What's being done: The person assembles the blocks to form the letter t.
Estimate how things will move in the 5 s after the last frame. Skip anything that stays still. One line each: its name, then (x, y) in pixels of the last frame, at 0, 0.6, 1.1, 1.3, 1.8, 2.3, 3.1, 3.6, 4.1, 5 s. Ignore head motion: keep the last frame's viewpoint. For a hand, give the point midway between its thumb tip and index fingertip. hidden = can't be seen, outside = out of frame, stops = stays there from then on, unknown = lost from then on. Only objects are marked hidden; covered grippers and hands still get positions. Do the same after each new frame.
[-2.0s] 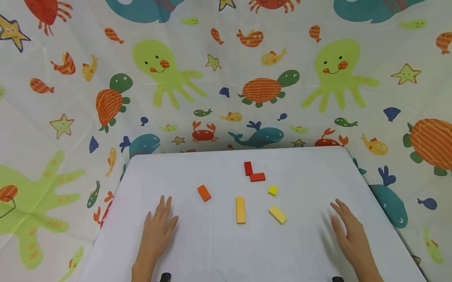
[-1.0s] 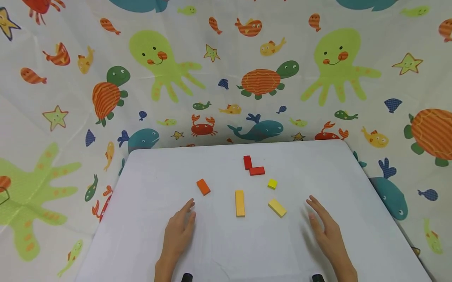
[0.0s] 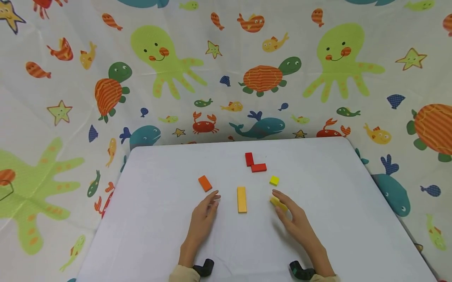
left hand: (214, 199) (228, 198) (233, 200) (234, 201) (234, 202) (234, 203) (229, 201) (216, 196) (204, 190) (201, 187)
right hand: (271, 203) (249, 203) (242, 202) (242, 203) (241, 205) stops

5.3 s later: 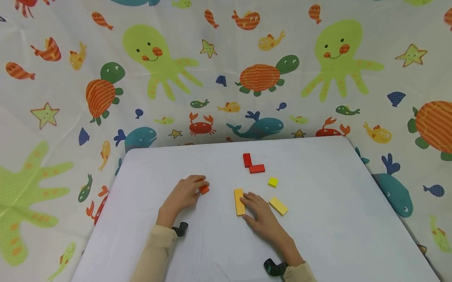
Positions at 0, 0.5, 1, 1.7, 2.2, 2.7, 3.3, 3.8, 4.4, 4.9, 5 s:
orange rectangular block: (203, 187) (202, 186) (207, 186) (215, 184) (220, 183) (225, 182) (228, 184) stops
left hand: (199, 189) (200, 188) (205, 187) (215, 185) (220, 183) (225, 183) (227, 184) stops

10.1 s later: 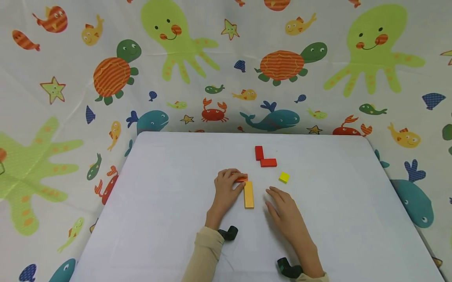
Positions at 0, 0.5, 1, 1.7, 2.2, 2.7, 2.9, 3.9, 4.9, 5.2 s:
pale yellow rectangular block: (288, 202) (288, 202) (285, 201) (280, 195) (268, 185) (257, 177) stops
right hand: (263, 199) (278, 199) (282, 203) (276, 196) (264, 186) (253, 179) (251, 178) (250, 180) (246, 183) (245, 183)

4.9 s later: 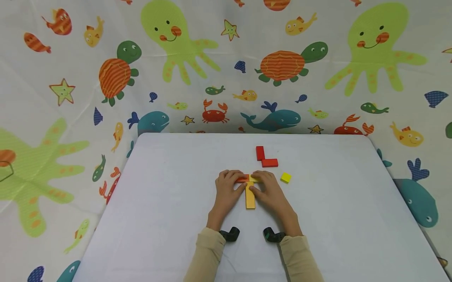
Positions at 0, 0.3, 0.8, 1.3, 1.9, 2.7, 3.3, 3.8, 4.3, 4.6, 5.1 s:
red rectangular block: (270, 163) (270, 163) (270, 163) (269, 163) (264, 165) (258, 166) (253, 165) (250, 166) stops
right hand: (247, 183) (247, 183) (253, 175) (264, 163) (263, 167) (255, 167) (249, 166) stops

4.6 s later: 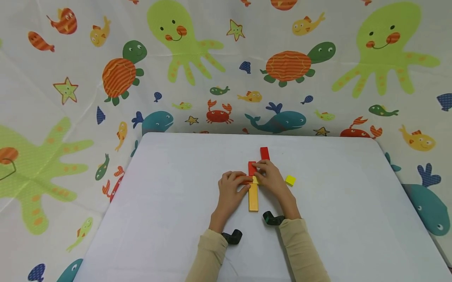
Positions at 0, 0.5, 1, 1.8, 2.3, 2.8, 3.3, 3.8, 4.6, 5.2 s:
small yellow square block: (290, 180) (290, 180) (290, 180) (290, 180) (290, 180) (289, 182) (284, 190) (278, 198) (266, 209) (264, 213)
right hand: (250, 170) (251, 169) (252, 169) (264, 168) (279, 176) (283, 184) (279, 192) (273, 201) (261, 211) (259, 218)

